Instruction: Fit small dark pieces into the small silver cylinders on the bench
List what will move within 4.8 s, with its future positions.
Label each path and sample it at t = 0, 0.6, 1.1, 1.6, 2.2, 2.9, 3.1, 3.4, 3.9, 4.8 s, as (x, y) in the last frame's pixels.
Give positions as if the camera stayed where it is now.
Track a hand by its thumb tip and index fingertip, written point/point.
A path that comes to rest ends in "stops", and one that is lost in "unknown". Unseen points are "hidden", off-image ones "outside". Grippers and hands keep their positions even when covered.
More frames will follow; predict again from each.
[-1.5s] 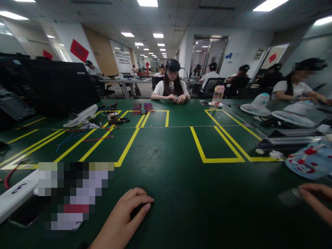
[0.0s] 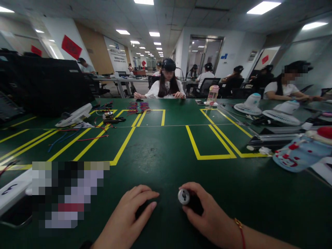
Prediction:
small silver cylindrical motor: (184, 196) (185, 197) (220, 188) (248, 186) (248, 186) (248, 186) (248, 186) (224, 188) (186, 198) (226, 187)
small dark ring-shaped piece: (184, 197) (173, 195) (174, 206) (174, 206) (174, 206) (174, 206) (174, 206) (179, 203) (185, 197) (174, 202)
left hand: (154, 204)/(161, 195) (169, 198)/(175, 196) (152, 202)/(159, 191) (142, 204)/(149, 194) (143, 205)/(149, 197) (141, 207)/(148, 198) (142, 207)/(148, 197) (143, 207)/(149, 198) (177, 202)/(185, 195) (155, 203)/(161, 191)
right hand: (188, 208)/(182, 189) (188, 211)/(182, 189) (222, 195)/(218, 179) (246, 193)/(249, 176) (192, 206)/(184, 206) (257, 185)/(249, 175) (256, 190)/(253, 169) (227, 196)/(220, 178) (185, 214)/(185, 182) (226, 195)/(224, 176)

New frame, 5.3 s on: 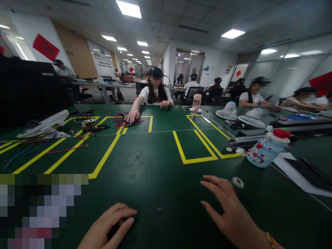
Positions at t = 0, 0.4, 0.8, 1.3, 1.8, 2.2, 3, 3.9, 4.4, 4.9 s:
small silver cylindrical motor: (236, 183) (236, 183) (236, 183) (236, 183) (168, 208) (166, 205) (228, 183) (233, 183) stops
left hand: (129, 221)/(137, 212) (130, 223)/(137, 215) (130, 223)/(138, 217) (130, 224)/(138, 215) (133, 223)/(139, 217) (167, 206)/(173, 203) (126, 214)/(134, 203) (128, 216)/(136, 208) (127, 217)/(135, 209) (126, 218)/(134, 210)
right hand: (207, 203)/(203, 180) (164, 215)/(159, 216) (235, 182)/(232, 177) (240, 189)/(235, 172) (171, 224)/(163, 196) (165, 221)/(164, 194) (226, 190)/(224, 173) (225, 177)/(223, 173) (240, 180)/(239, 178) (239, 184)/(235, 177)

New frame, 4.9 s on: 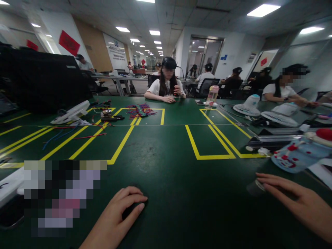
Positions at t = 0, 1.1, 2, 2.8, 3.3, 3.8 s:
small silver cylindrical motor: (256, 187) (181, 198) (256, 193) stops
small dark ring-shaped piece: hidden (170, 191) (171, 204) stops
left hand: (142, 205)/(149, 198) (168, 193)/(173, 196) (132, 204)/(139, 190) (133, 204)/(140, 193) (133, 204)/(140, 193) (133, 205)/(140, 195)
right hand: (264, 188)/(258, 179) (185, 212)/(179, 193) (245, 199)/(249, 175) (268, 189)/(263, 185) unknown

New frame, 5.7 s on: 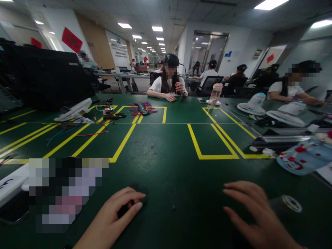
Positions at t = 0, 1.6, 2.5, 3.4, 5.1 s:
small silver cylindrical motor: (286, 205) hidden (186, 202) (299, 206) (299, 206)
small dark ring-shaped piece: (174, 207) hidden (173, 195) (172, 204) hidden
left hand: (140, 205)/(146, 196) (139, 208)/(147, 200) (169, 197)/(175, 197) (133, 204)/(140, 192) (135, 204)/(142, 195)

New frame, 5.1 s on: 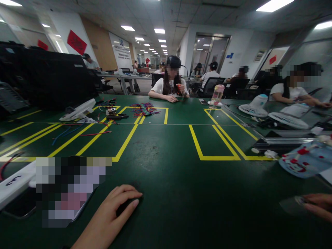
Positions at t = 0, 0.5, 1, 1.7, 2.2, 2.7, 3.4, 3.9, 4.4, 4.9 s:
small silver cylindrical motor: (294, 205) (294, 205) (241, 191) (185, 193) (207, 191) (278, 198) (278, 198) (278, 198) (252, 192) (181, 191)
small dark ring-shaped piece: hidden hidden hidden (182, 190) (175, 200) (175, 200) hidden hidden hidden (181, 194)
left hand: (137, 202)/(144, 193) (137, 202)/(144, 193) (137, 203)/(143, 195) (179, 188)/(184, 191) (164, 196)/(170, 185) (142, 197)/(149, 192) (143, 196)/(150, 191) (142, 199)/(149, 192) (143, 199)/(151, 193) (167, 196)/(173, 189)

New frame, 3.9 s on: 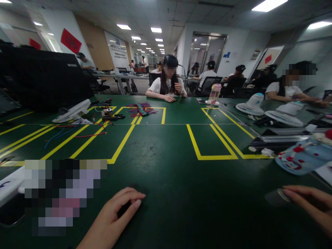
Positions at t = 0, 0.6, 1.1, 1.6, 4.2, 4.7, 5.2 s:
small silver cylindrical motor: (278, 197) (249, 192) (178, 194) (182, 194) (290, 197) (255, 192) (180, 202)
left hand: (138, 202)/(146, 194) (139, 202)/(148, 196) (164, 199)/(170, 191) (176, 191)/(182, 193) (134, 207)/(142, 196) (142, 209)/(149, 197) (178, 200)/(186, 195)

